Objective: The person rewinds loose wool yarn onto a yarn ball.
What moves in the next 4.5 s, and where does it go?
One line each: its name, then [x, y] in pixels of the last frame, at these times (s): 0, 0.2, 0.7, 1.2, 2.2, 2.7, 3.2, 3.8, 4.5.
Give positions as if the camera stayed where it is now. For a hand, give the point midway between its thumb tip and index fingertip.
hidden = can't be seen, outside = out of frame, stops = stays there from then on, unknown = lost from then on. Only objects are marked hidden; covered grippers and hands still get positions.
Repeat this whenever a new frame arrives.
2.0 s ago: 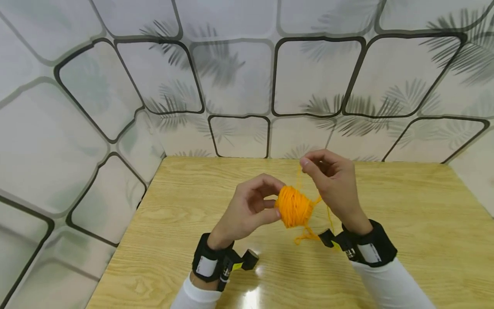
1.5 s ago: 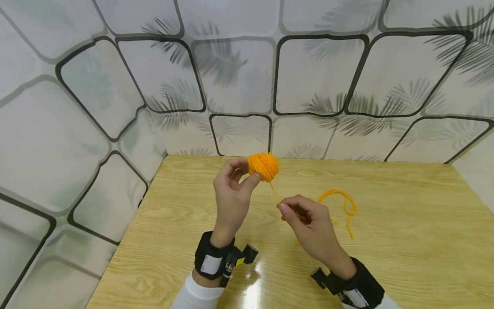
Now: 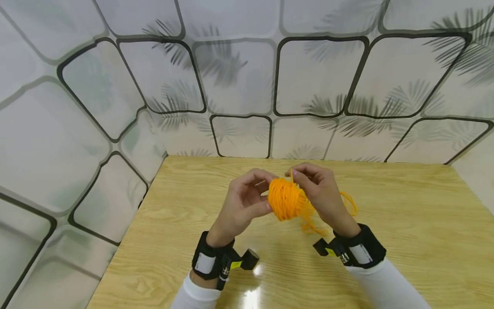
orange yarn ball: [286, 199] [268, 174] [256, 165] [286, 199] [266, 168] [265, 170] [289, 207] [248, 165] [247, 162]
left hand: [275, 192] [259, 172] [250, 167] [280, 193] [259, 167] [258, 170] [282, 199] [244, 164] [243, 165]
right hand: [291, 175] [278, 198] [293, 209] [303, 183] [280, 204] [297, 207] [304, 178] [278, 200] [297, 219]

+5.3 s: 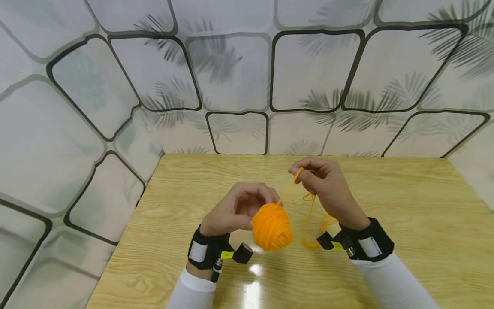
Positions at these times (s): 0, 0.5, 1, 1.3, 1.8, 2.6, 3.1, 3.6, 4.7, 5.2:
orange yarn ball: [272, 227] [229, 154] [242, 156] [240, 156] [237, 158] [245, 159] [266, 183] [287, 222] [282, 200] [263, 183]
left hand: [268, 212] [225, 155] [237, 157] [234, 157] [231, 160] [240, 163] [262, 183] [278, 215] [275, 196] [256, 178]
right hand: [295, 172] [283, 201] [286, 197] [280, 212] [283, 241] [278, 218] [328, 221] [309, 150] [305, 186] [285, 195]

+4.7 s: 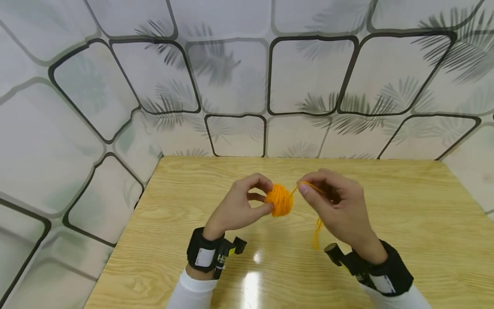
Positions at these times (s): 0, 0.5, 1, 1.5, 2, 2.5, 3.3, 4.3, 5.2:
orange yarn ball: [279, 200] [261, 183] [270, 186] [264, 177] [271, 192] [239, 166] [191, 152] [256, 172] [259, 170]
left hand: [273, 197] [254, 178] [264, 184] [258, 177] [265, 186] [236, 167] [192, 157] [251, 174] [255, 172]
right hand: [302, 186] [282, 196] [297, 194] [281, 200] [297, 194] [298, 219] [319, 280] [281, 232] [275, 218]

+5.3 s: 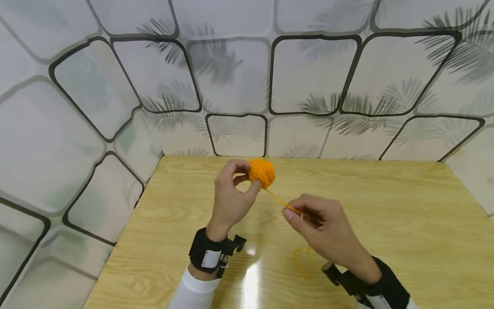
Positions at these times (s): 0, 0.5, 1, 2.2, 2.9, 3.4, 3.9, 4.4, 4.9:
orange yarn ball: [262, 173] [263, 178] [235, 160] [269, 174] [281, 191] [282, 195] [269, 176] [276, 184] [276, 179]
left hand: [259, 176] [256, 176] [231, 163] [260, 176] [270, 185] [275, 191] [261, 176] [269, 183] [269, 180]
right hand: [286, 211] [273, 200] [298, 221] [267, 213] [281, 196] [298, 188] [273, 220] [296, 187] [273, 207]

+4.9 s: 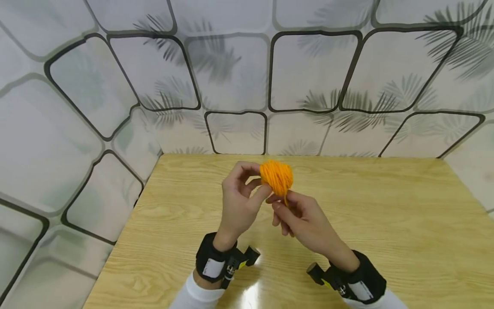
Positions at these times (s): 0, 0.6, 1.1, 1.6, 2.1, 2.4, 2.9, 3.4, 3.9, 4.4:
orange yarn ball: [276, 178] [275, 176] [273, 174] [271, 174] [286, 198] [285, 196] [279, 181] [283, 177] [281, 180] [278, 179]
left hand: [268, 178] [268, 177] [265, 178] [265, 178] [276, 194] [274, 192] [268, 179] [273, 174] [280, 179] [276, 177]
right hand: [273, 205] [276, 207] [276, 204] [285, 214] [290, 181] [289, 173] [280, 179] [282, 179] [278, 182] [280, 186]

